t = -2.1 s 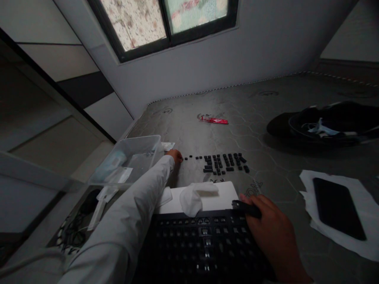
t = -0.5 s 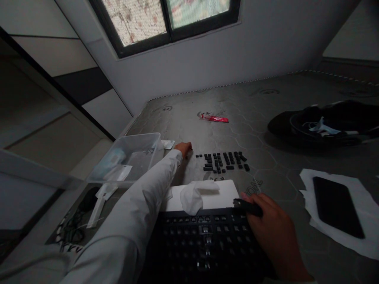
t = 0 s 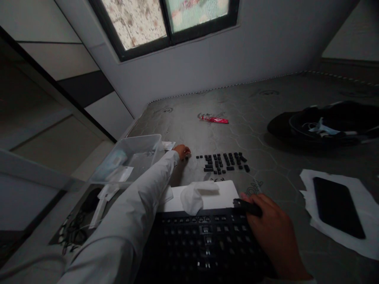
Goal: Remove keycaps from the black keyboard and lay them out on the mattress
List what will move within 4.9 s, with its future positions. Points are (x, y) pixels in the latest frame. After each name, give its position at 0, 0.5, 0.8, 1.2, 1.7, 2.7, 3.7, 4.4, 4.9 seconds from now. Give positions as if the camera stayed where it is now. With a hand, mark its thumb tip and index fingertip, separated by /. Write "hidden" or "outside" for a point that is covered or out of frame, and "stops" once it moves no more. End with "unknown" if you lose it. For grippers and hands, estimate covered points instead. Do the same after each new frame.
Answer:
black keycap puller tool: (248, 207) (248, 207) (248, 207) (247, 207) (248, 207) (245, 202) outside outside outside
left hand: (189, 153)/(189, 153) (191, 157)/(190, 156) (191, 157)/(190, 156) (190, 155)/(190, 154) (190, 160)/(191, 157) (186, 155)/(186, 153) outside outside (121, 272)/(129, 251)
right hand: (241, 199)/(249, 213) (243, 199)/(249, 213) (242, 199)/(249, 214) (242, 199)/(248, 213) (242, 199)/(248, 213) (243, 199)/(246, 209) outside outside outside

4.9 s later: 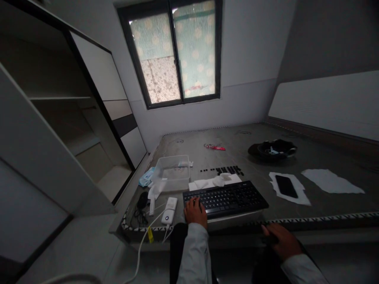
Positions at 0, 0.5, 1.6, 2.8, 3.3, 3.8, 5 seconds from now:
black keycap puller tool: (271, 238) (245, 197) (209, 175) hidden (232, 189) (264, 250) (254, 246)
left hand: (199, 205)/(200, 198) (203, 200)/(203, 193) (202, 196)/(203, 190) (202, 195)/(203, 191) (204, 193)/(205, 190) (206, 195)/(207, 194) (203, 215)/(206, 214)
right hand: (262, 231)/(262, 229) (235, 189)/(238, 199) (203, 173)/(207, 182) unknown

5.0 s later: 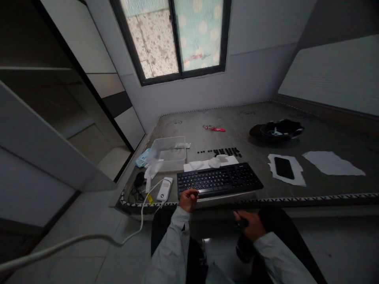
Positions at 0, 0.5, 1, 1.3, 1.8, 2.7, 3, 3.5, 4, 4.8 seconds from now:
left hand: (193, 197)/(198, 195) (192, 194)/(195, 190) (191, 193)/(195, 188) (193, 192)/(193, 186) (192, 186)/(194, 183) (198, 189)/(198, 185) stops

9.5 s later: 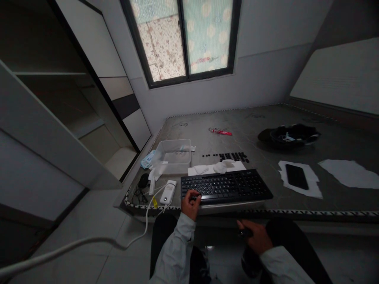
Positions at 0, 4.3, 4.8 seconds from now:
left hand: (201, 196)/(198, 195) (235, 135)/(242, 140) unknown

